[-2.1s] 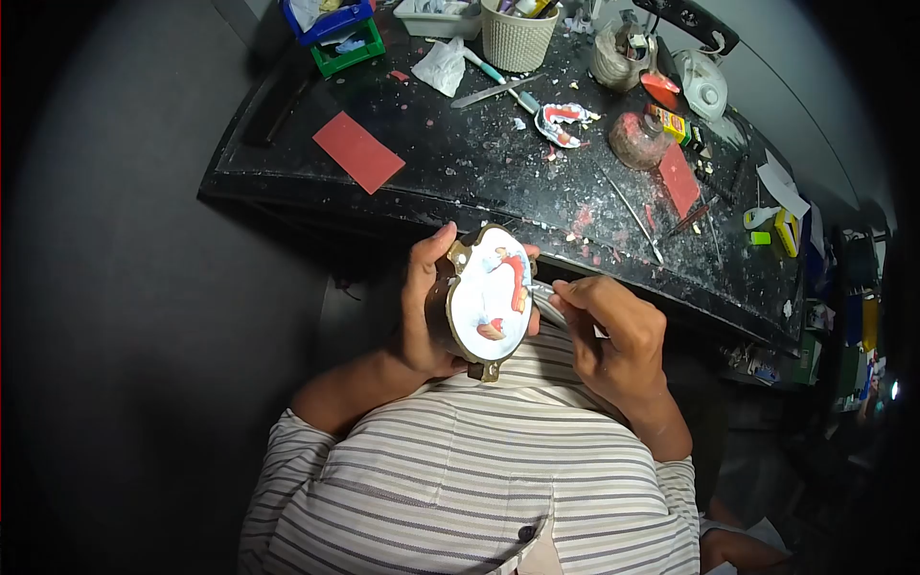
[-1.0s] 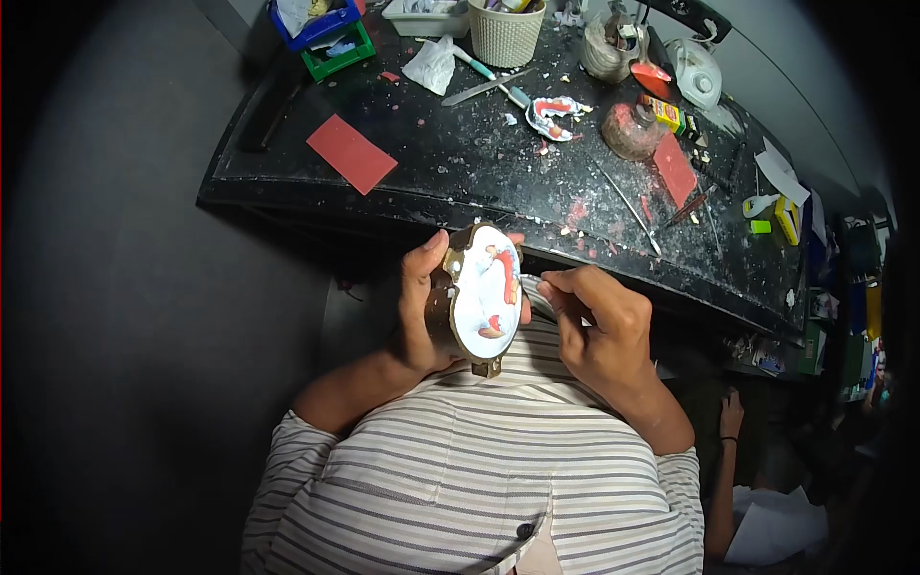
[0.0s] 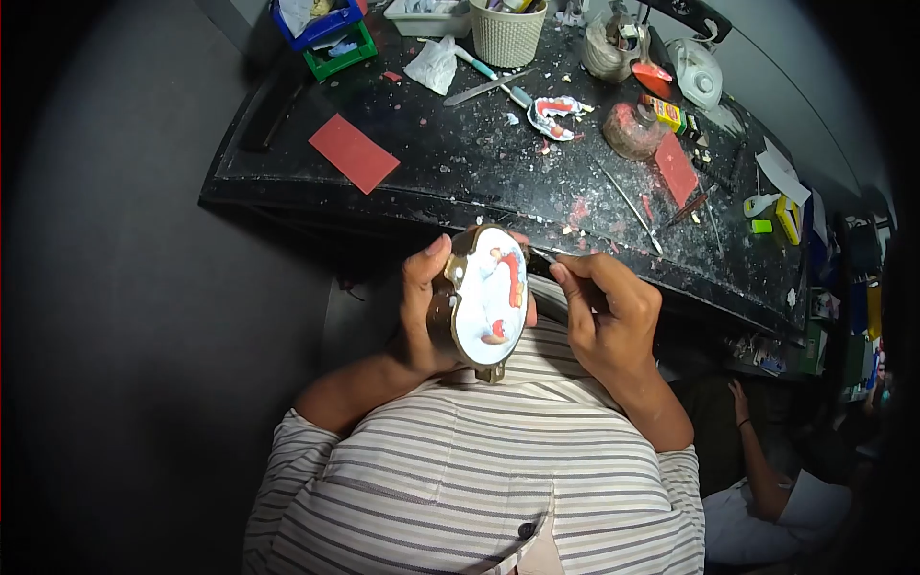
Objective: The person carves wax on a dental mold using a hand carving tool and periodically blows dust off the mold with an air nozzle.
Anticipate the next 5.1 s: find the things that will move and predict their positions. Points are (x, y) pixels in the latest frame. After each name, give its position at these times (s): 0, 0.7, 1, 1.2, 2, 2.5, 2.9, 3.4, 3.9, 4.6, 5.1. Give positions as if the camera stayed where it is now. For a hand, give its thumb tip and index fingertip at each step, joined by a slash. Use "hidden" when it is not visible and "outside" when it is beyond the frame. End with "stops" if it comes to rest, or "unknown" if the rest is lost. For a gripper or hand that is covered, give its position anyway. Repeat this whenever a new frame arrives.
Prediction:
brass dental flask with white plaster and wax dentures: (486, 299) (483, 291) (484, 293) (488, 296) (482, 288) (486, 294) (490, 298) (486, 294) (481, 300) (451, 302) (463, 290)
metal scalpel carving tool: (551, 259) (545, 267) (543, 281) (544, 273) (535, 269) (549, 279) (546, 279) (545, 274) (579, 258) (622, 264) (582, 281)
left hand: (424, 226)/(526, 242) (425, 224)/(533, 250) (419, 226)/(524, 241) (428, 228)/(525, 240) (428, 226)/(520, 237) (427, 223)/(532, 247) (427, 227)/(531, 245) (434, 225)/(526, 247) (444, 217)/(556, 276) (416, 189)/(563, 272) (448, 200)/(567, 277)
right hand: (559, 272)/(566, 269) (557, 284)/(560, 269) (551, 296)/(555, 281) (553, 288)/(559, 277) (546, 280)/(553, 274) (559, 290)/(567, 283) (554, 295)/(562, 286) (552, 287)/(561, 282) (584, 266)/(593, 262) (628, 267)/(642, 256) (587, 284)/(601, 275)

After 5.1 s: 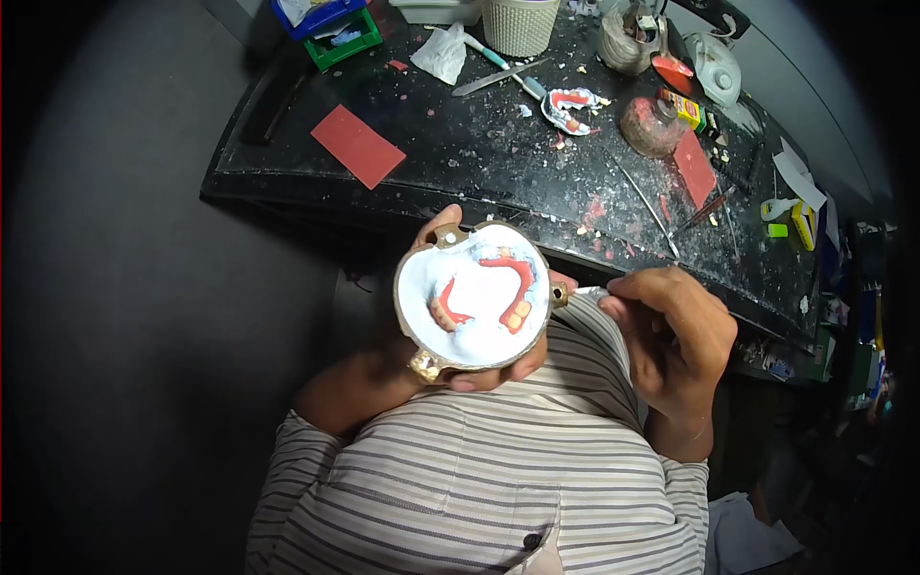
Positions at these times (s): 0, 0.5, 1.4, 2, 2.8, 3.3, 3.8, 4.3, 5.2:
brass dental flask with white plaster and wax dentures: (471, 298) (491, 285) (509, 310) (507, 302) (499, 295) (481, 281) (428, 341) (430, 325) (475, 307)
metal scalpel carving tool: (599, 292) (688, 300) (538, 335) (544, 331) (539, 322) (552, 341) (671, 309) (653, 308) (568, 323)
left hand: (457, 199)/(583, 287) (415, 197)/(534, 203) (444, 209)/(552, 272) (447, 216)/(551, 284) (420, 212)/(538, 268) (344, 246)/(503, 231) (282, 419)/(484, 196) (306, 394)/(499, 210) (341, 347)/(510, 226)
right hand: (604, 295)/(620, 287) (691, 280)/(696, 248) (554, 343)/(552, 323) (558, 344)/(566, 332) (548, 332)/(559, 321) (557, 346)/(572, 342) (662, 314)/(675, 305) (648, 313)/(659, 302) (567, 332)/(593, 330)

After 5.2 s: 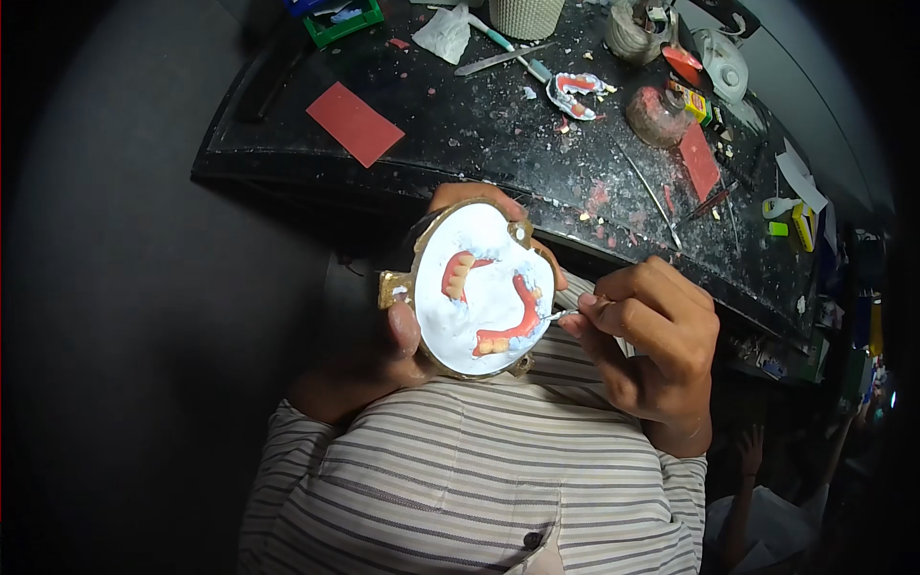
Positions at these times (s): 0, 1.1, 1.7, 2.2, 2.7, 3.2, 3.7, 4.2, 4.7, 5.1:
brass dental flask with white plaster and wax dentures: (480, 290) (481, 274) (478, 269) (482, 272) (480, 269) (480, 273) (467, 305) (460, 297) (478, 294) (487, 289)
metal scalpel carving tool: (574, 310) (566, 293) (564, 286) (563, 288) (561, 285) (559, 287) (604, 300) (564, 324) (566, 308) (558, 261)
left hand: (335, 332)/(516, 207) (362, 214)/(506, 212) (376, 205)/(498, 203) (363, 213)/(501, 207) (357, 216)/(493, 203) (362, 213)/(501, 211) (295, 281)/(524, 234) (263, 259)/(514, 233) (308, 245)/(520, 240) (364, 215)/(522, 229)
right hand: (571, 320)/(599, 319) (570, 302)/(590, 309) (561, 298)/(584, 300) (563, 300)/(583, 303) (560, 301)/(579, 299) (557, 300)/(579, 299) (593, 305)/(626, 307) (554, 335)/(593, 322) (561, 315)/(598, 317) (568, 272)/(594, 281)

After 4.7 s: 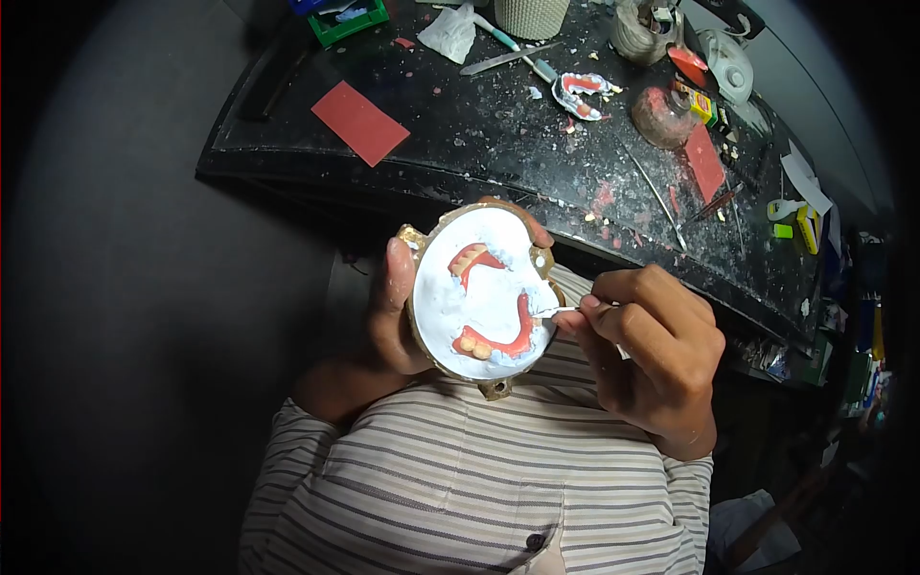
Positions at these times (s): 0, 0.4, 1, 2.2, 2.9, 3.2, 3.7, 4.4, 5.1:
brass dental flask with white plaster and wax dentures: (483, 295) (493, 289) (490, 279) (493, 229) (497, 237) (508, 241) (501, 269) (527, 267) (522, 279)
metal scalpel carving tool: (571, 309) (563, 262) (572, 288) (667, 240) (656, 246) (640, 248) (640, 257) (542, 274) (553, 243)
left hand: (313, 245)/(526, 241) (369, 214)/(528, 230) (374, 205)/(522, 215) (360, 175)/(476, 119) (376, 177)/(500, 126) (394, 180)/(506, 137) (409, 212)/(567, 188) (463, 224)/(569, 200) (471, 209)/(564, 218)
right hand: (566, 316)/(603, 318) (573, 274)/(599, 282) (566, 296)/(593, 303) (670, 241)/(684, 258) (664, 250)/(678, 267) (647, 256)/(662, 268) (647, 261)/(660, 267) (539, 291)/(564, 283) (555, 261)/(578, 261)

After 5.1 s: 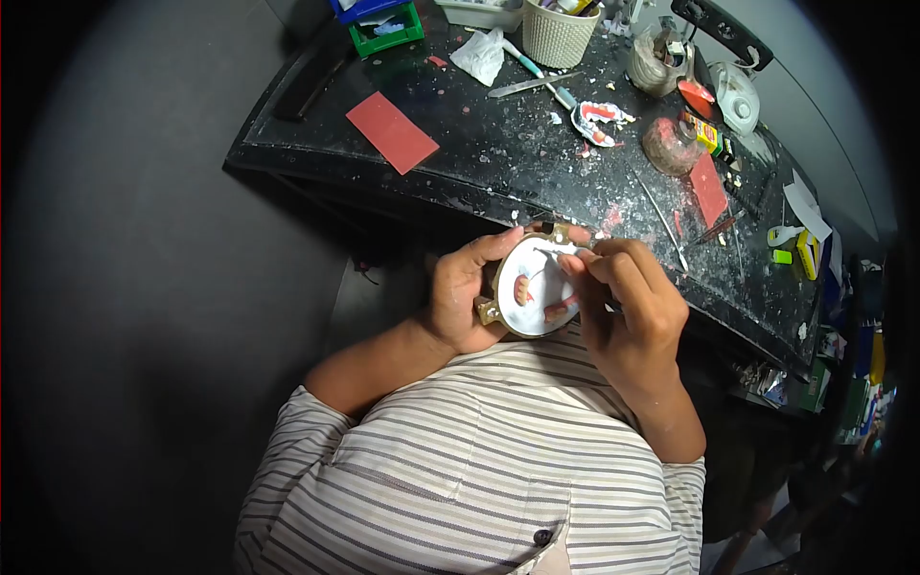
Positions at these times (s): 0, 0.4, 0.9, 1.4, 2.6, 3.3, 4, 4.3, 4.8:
brass dental flask with white plaster and wax dentures: (536, 285) (540, 284) (536, 287) (537, 290) (547, 279) (541, 260) stops
metal scalpel carving tool: (566, 252) (563, 276) (562, 276) (558, 262) (620, 268) (566, 268) stops
left hand: (495, 217)/(577, 232) (513, 224)/(579, 238) (511, 217)/(581, 239) (503, 219)/(583, 239) (525, 280)/(569, 209) (547, 275)/(542, 191) (550, 269)/(542, 193) stops
right hand: (567, 268)/(588, 268) (575, 289)/(586, 283) (560, 286)/(581, 280) (566, 273)/(582, 272) (630, 280)/(636, 275) (563, 284)/(581, 277) (567, 284)/(584, 280) stops

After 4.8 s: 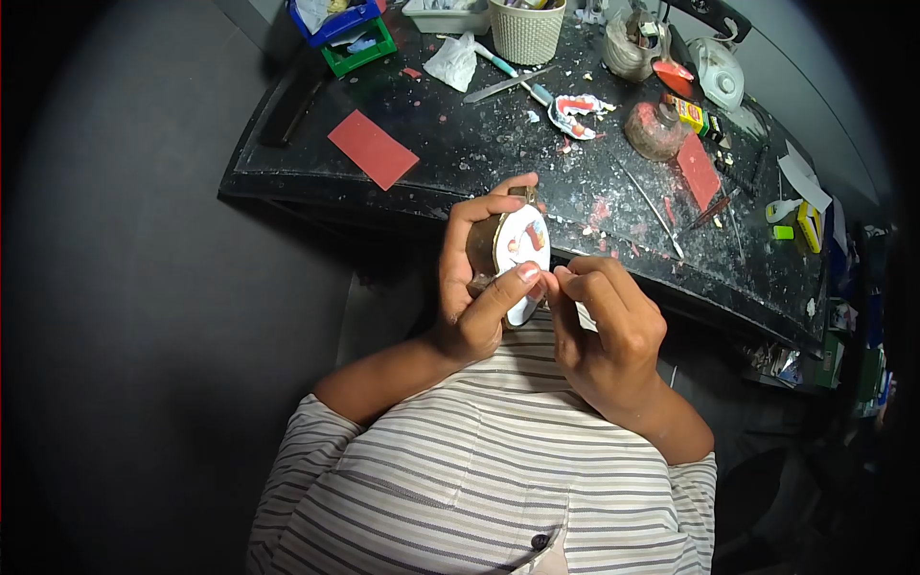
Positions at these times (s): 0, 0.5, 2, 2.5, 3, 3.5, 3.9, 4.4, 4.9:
brass dental flask with white plaster and wax dentures: (516, 259) (518, 257) (508, 278) (528, 282) (526, 290) (532, 289) (522, 266) (544, 271) (549, 274)
metal scalpel carving tool: (551, 272) (551, 269) (661, 289) (643, 321) (594, 353) (656, 292) (690, 284) (618, 276) (611, 286)
left hand: (529, 271)/(514, 196) (530, 265)/(514, 196) (519, 315)/(509, 196) (511, 288)/(534, 193) (474, 206)/(552, 202) (458, 204)/(558, 214) (452, 193)/(564, 230) (435, 245)/(536, 187) (418, 269)/(541, 191)
right hand: (548, 286)/(564, 286) (551, 281)/(564, 286) (656, 311)/(676, 264) (611, 310)/(623, 275) (535, 313)/(540, 286) (605, 278)/(607, 249) (661, 270)/(657, 244) (582, 269)/(576, 253) (587, 270)/(565, 257)

